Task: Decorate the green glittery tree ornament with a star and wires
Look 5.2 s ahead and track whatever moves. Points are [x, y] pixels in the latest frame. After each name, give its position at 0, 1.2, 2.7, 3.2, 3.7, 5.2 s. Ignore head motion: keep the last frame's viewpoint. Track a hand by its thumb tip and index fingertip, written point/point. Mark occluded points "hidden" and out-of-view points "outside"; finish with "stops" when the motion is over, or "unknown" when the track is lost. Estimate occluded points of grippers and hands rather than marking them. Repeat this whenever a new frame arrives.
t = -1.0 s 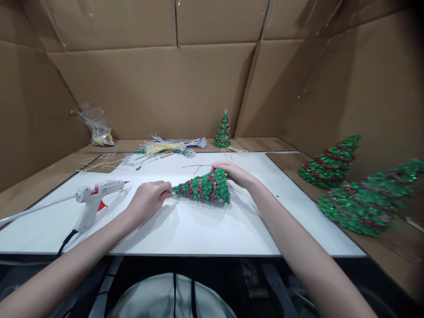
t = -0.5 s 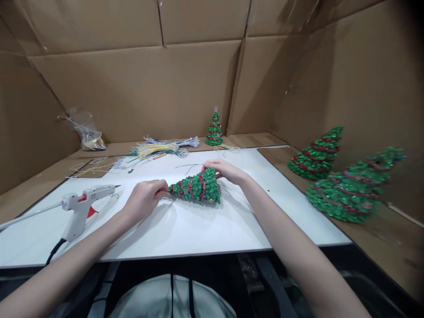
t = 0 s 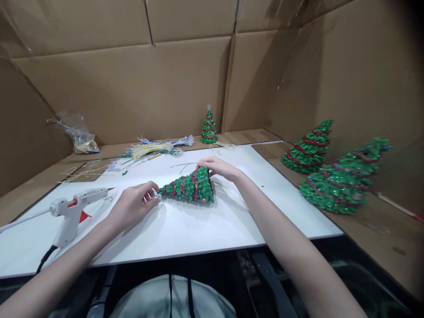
right hand: [197, 165]/[197, 172] [213, 175]/[221, 184] [225, 177]/[222, 177] [213, 175]/[215, 177] [220, 186]/[226, 191] [215, 191]/[210, 194]

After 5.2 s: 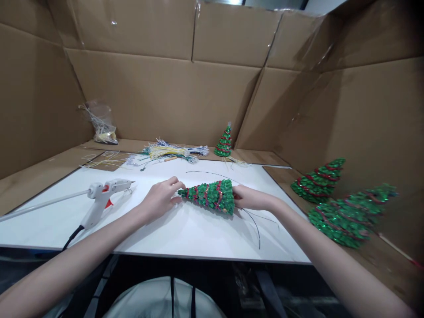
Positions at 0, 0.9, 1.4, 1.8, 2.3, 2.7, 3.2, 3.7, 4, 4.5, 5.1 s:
green glittery tree with red garland: [211, 195] [206, 198] [202, 204] [200, 199] [202, 199] stops
left hand: [180, 197]/[185, 191] [168, 201]/[173, 199] [162, 205]/[164, 206] [164, 198]/[165, 202] [155, 202]/[163, 207] [164, 202]/[167, 207] [162, 198]/[168, 207] [166, 197]/[166, 210] [167, 198]/[166, 209] [163, 198]/[169, 204] [164, 197]/[171, 204]
right hand: [233, 202]/[228, 204] [219, 205]/[207, 201] [215, 208]/[212, 210] [210, 202]/[208, 202] [210, 202]/[204, 200] [215, 201]/[215, 204] [214, 200]/[209, 202] [211, 200]/[210, 201] [211, 201]/[211, 201] [211, 203]/[210, 203] [208, 202]/[203, 198]

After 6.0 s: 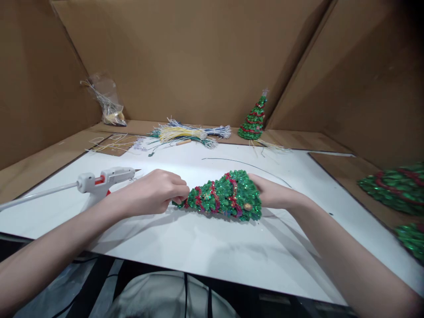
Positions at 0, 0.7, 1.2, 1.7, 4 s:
green glittery tree with red garland: [225, 196] [226, 196] [224, 197] [224, 197] [217, 201]
white hot glue gun: [99, 185] [99, 185] [99, 185] [99, 185] [136, 229]
small silver star topper: hidden hidden [167, 202] [167, 202] [165, 192]
left hand: [168, 191]/[178, 204] [181, 194]/[180, 198] [117, 235]/[125, 230] [100, 208]/[86, 200] [138, 234]/[127, 247]
right hand: [234, 208]/[225, 195] [235, 210]/[223, 198] [234, 209]/[222, 197] [233, 207]/[223, 199] [223, 212]/[217, 209]

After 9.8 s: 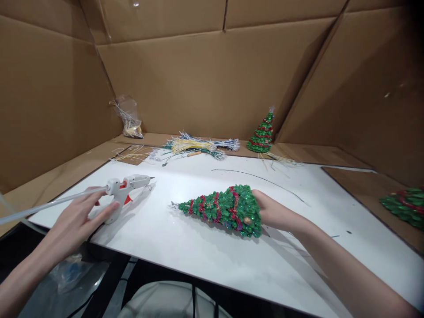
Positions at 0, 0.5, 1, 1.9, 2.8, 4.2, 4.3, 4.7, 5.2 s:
green glittery tree with red garland: [225, 209] [227, 209] [235, 206] [236, 206] stops
small silver star topper: [174, 207] [174, 208] [176, 208] [180, 209] stops
left hand: [115, 204]/[115, 197] [142, 221]/[153, 220] [179, 222]/[192, 206] [178, 223]/[196, 208] [176, 223]/[195, 210] [179, 226]/[197, 210] stops
right hand: [234, 221]/[226, 212] [234, 221]/[229, 214] [240, 215]/[235, 207] [241, 211]/[240, 209] [240, 211]/[240, 207] [250, 207]/[252, 208] [251, 207]/[251, 206] [252, 207]/[248, 202] [252, 206]/[244, 198]

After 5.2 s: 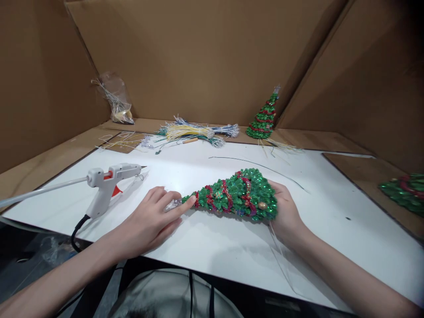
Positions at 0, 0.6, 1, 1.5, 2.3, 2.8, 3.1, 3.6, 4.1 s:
left hand: [176, 217]/[196, 201] [175, 219]/[194, 203] [177, 218]/[194, 203] [179, 216]/[196, 202] [178, 217]/[195, 203] [180, 218]/[195, 202] [179, 217]/[195, 201] [179, 215]/[195, 199] [195, 198]/[194, 194]
right hand: [252, 195]/[245, 187] [251, 194]/[244, 188] [251, 194]/[244, 190] [251, 196]/[245, 190] [253, 193]/[244, 183] [254, 192]/[247, 185] [255, 190]/[248, 187] [255, 192]/[251, 192] [252, 187]/[253, 193]

